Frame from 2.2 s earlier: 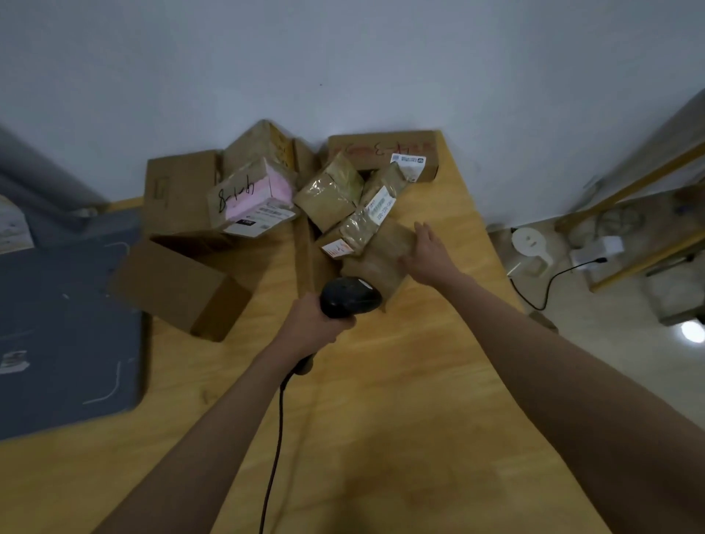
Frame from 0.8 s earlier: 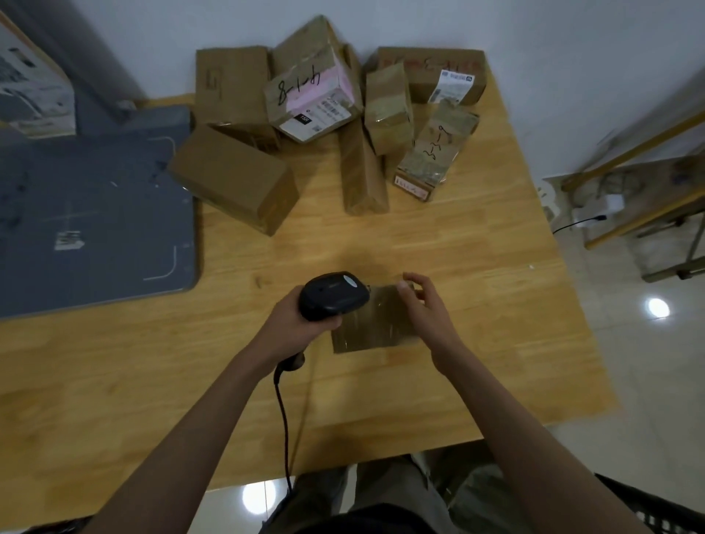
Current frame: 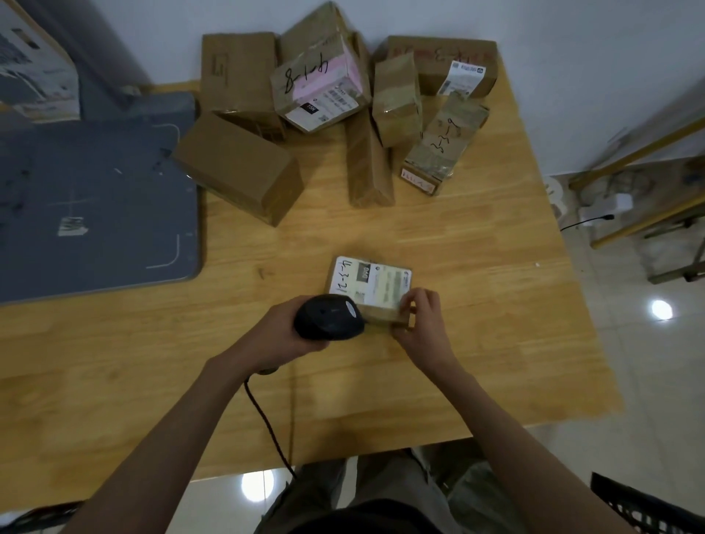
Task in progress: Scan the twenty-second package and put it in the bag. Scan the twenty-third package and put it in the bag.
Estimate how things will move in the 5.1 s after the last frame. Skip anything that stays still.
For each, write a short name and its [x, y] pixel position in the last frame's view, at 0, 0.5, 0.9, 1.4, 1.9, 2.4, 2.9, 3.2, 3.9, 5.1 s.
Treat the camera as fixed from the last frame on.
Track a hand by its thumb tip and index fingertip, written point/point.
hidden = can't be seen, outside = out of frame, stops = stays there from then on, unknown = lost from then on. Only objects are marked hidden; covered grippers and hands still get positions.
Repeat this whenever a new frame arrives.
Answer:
black corded barcode scanner: [327, 318] [328, 309] [356, 290] [352, 287] [350, 280] [354, 278] [420, 395] outside outside [379, 440]
small flat taped box: [370, 290] [363, 292] [378, 296] [377, 294] [372, 294] [370, 304] [436, 446] outside outside hidden
left hand: [327, 344]/[328, 303] [315, 331]/[316, 313] [345, 312]/[354, 291] [338, 308]/[348, 287] [338, 298]/[347, 276] [339, 297]/[345, 281] [400, 415]/[395, 408] outside outside [357, 469]/[351, 462]
right hand: [396, 328]/[402, 307] [383, 330]/[397, 259] [385, 330]/[395, 260] [385, 332]/[393, 262] [385, 331]/[393, 261] [386, 338]/[400, 270] [452, 456]/[476, 437] outside outside [482, 466]/[492, 427]

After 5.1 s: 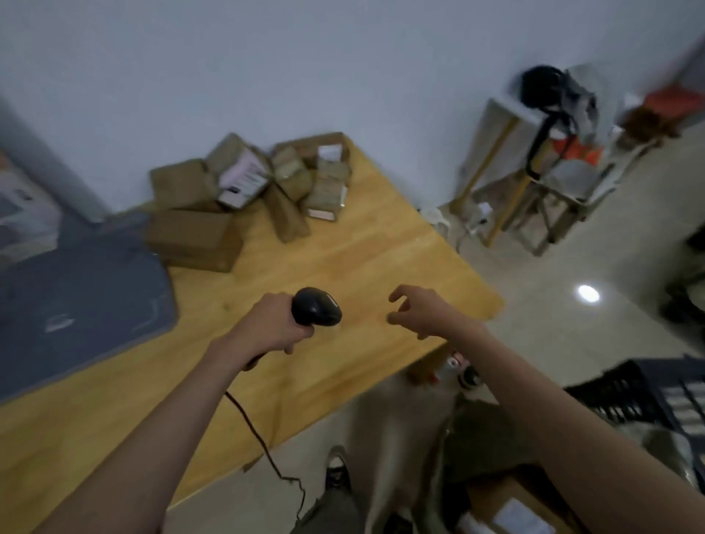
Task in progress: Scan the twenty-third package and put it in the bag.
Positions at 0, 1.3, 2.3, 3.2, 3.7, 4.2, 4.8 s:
black corded barcode scanner: [315, 308] [304, 176] [337, 244] [280, 292] [282, 293] [289, 285] [286, 281]
narrow taped box marked 3-3-9: [327, 192] [327, 192] [347, 236] [315, 295] stops
left hand: [308, 331]/[304, 331] [306, 190]/[304, 189] [340, 254]/[337, 255] [285, 306]/[283, 303] [283, 307]/[280, 306] [286, 301]/[282, 291] [283, 301]/[278, 289]
right hand: [386, 313]/[389, 298] [336, 193]/[340, 193] [360, 250]/[362, 248] [354, 302]/[346, 284] [338, 310]/[344, 277] [329, 317]/[339, 287] [329, 317]/[339, 287]

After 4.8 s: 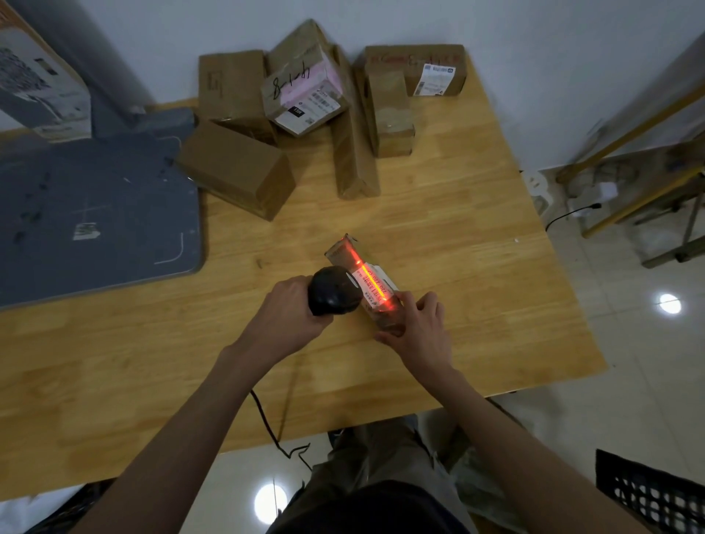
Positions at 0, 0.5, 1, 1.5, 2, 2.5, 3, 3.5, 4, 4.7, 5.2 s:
black corded barcode scanner: [334, 291] [330, 283] [363, 250] [426, 278] [469, 396] outside outside outside outside outside outside
narrow taped box marked 3-3-9: [369, 285] [371, 279] [435, 258] [505, 335] outside outside outside outside outside outside outside
left hand: [324, 314]/[321, 301] [323, 306]/[318, 300] [368, 267]/[358, 247] [425, 298]/[421, 288] [459, 423]/[459, 396] outside outside outside outside outside outside
right hand: [375, 333]/[400, 295] [381, 330]/[402, 294] [429, 312]/[443, 281] [470, 360]/[493, 327] [486, 495]/[532, 457] outside outside outside outside outside outside

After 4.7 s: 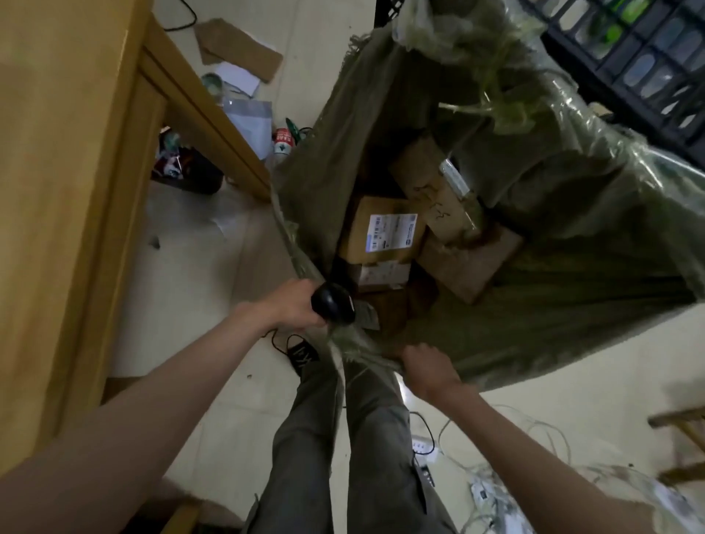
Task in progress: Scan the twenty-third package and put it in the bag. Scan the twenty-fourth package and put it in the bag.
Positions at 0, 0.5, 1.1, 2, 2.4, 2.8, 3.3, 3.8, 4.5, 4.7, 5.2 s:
black corded barcode scanner: [333, 304] [302, 343] [58, 208] [203, 341] [43, 334] hidden hidden hidden outside outside outside
left hand: [323, 323]/[322, 307] [282, 368]/[291, 342] [49, 295]/[39, 270] [181, 392]/[178, 368] [51, 395]/[43, 385] outside unknown
right hand: [407, 367]/[398, 359] [408, 441]/[422, 461] [401, 368]/[371, 354] [369, 406]/[370, 398] [309, 372]/[306, 351] outside unknown

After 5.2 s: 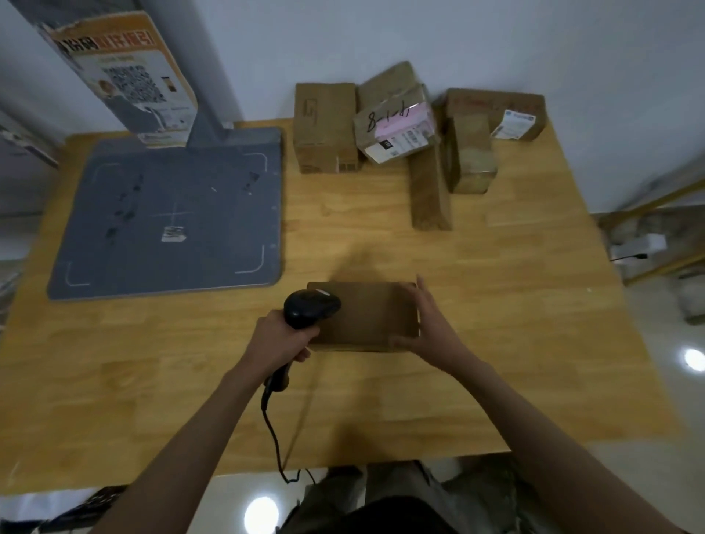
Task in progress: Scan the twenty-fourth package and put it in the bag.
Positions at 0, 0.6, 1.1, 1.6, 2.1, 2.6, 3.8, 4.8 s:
black corded barcode scanner: [310, 308] [303, 305] [303, 305] [314, 328] [310, 330] [339, 296] [343, 312] outside
plain brown box with white label: [363, 316] [366, 303] [365, 315] [356, 299] [351, 304] [360, 305] [393, 333] outside
left hand: [314, 330]/[311, 332] [311, 325]/[307, 324] [312, 323]/[308, 325] [321, 350]/[315, 332] [308, 354]/[305, 347] [321, 313]/[335, 296] [351, 334]/[350, 331] outside
right hand: [391, 341]/[398, 287] [405, 303]/[420, 287] [393, 329]/[414, 288] [394, 338]/[403, 313] [373, 341]/[394, 270] [380, 340]/[392, 270] [413, 385]/[452, 310] outside

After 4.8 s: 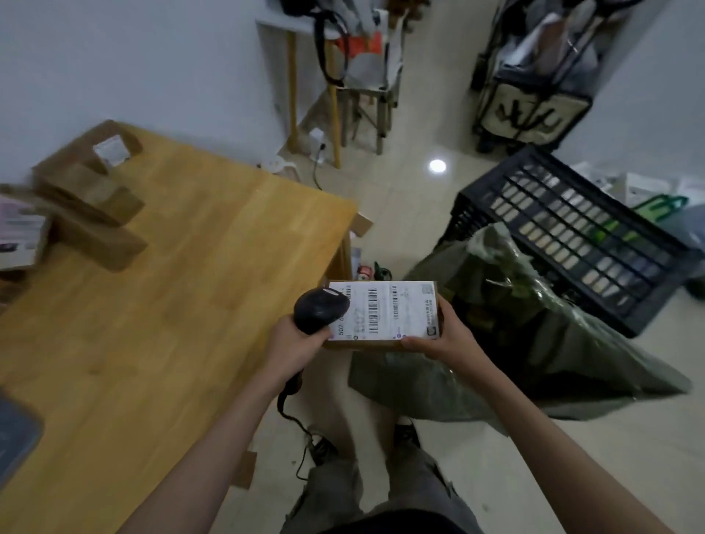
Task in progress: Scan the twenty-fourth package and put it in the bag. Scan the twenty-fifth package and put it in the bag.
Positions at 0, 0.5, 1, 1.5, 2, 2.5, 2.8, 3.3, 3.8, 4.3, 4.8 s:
black corded barcode scanner: [318, 309] [449, 317] [482, 343] [468, 344] [389, 309] [107, 307] outside outside outside outside outside
plain brown box with white label: [381, 314] [500, 334] [510, 361] [506, 364] hidden hidden hidden hidden hidden hidden hidden
left hand: [331, 331]/[326, 331] [461, 333]/[450, 333] [487, 359]/[475, 351] [472, 360]/[464, 352] [386, 330]/[386, 331] [119, 335]/[121, 342] [1, 338]/[6, 345] outside outside outside outside
right hand: [399, 341]/[425, 290] [507, 365]/[530, 341] [530, 397]/[532, 390] [528, 424]/[529, 417] [442, 332]/[439, 328] [210, 274]/[215, 258] [106, 263]/[111, 246] [56, 197]/[60, 199] outside [31, 209]/outside [5, 209]/outside

